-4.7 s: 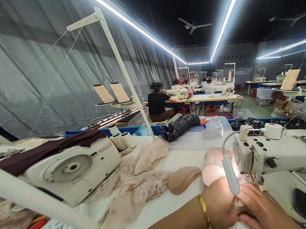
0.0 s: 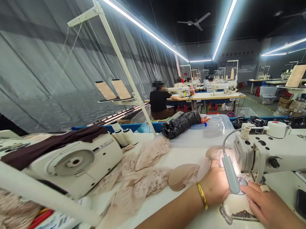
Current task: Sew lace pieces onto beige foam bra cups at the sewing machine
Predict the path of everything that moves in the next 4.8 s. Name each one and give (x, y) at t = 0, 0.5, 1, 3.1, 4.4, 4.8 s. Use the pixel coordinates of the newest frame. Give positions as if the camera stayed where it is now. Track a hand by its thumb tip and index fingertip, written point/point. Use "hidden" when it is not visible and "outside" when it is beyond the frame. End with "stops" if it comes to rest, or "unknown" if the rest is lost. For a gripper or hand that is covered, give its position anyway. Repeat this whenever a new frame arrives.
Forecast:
beige lace piece with foam cup: (218, 172) (227, 198) (239, 200) outside stops
metal thread snips: hidden hidden hidden hidden (290, 221) outside

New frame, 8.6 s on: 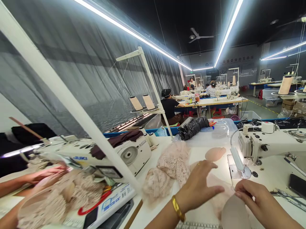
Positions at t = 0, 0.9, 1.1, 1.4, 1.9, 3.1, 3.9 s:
beige lace piece: (221, 194) (238, 183) stops
beige foam bra cup: (235, 213) (235, 183) (236, 180) (236, 179) (234, 180) hidden hidden
left hand: (222, 190)/(218, 173) (232, 186)/(228, 187) (231, 184)/(228, 187) (234, 182)/(230, 186) (233, 176)/(229, 182) (238, 185)/(234, 187) (240, 183)/(238, 179)
right hand: (235, 191)/(238, 200) (249, 183)/(244, 189) (254, 186)/(245, 189) (251, 187)/(254, 194) (247, 186)/(244, 185) (248, 184)/(243, 189) (249, 181)/(241, 178)

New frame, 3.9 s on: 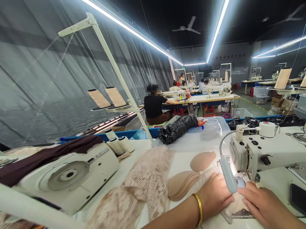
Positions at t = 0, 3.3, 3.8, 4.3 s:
beige lace piece: (233, 202) (224, 227) (241, 207) (248, 210)
left hand: (234, 201)/(231, 196) (224, 222)/(231, 218) outside/(238, 220) (248, 224)/(244, 212)

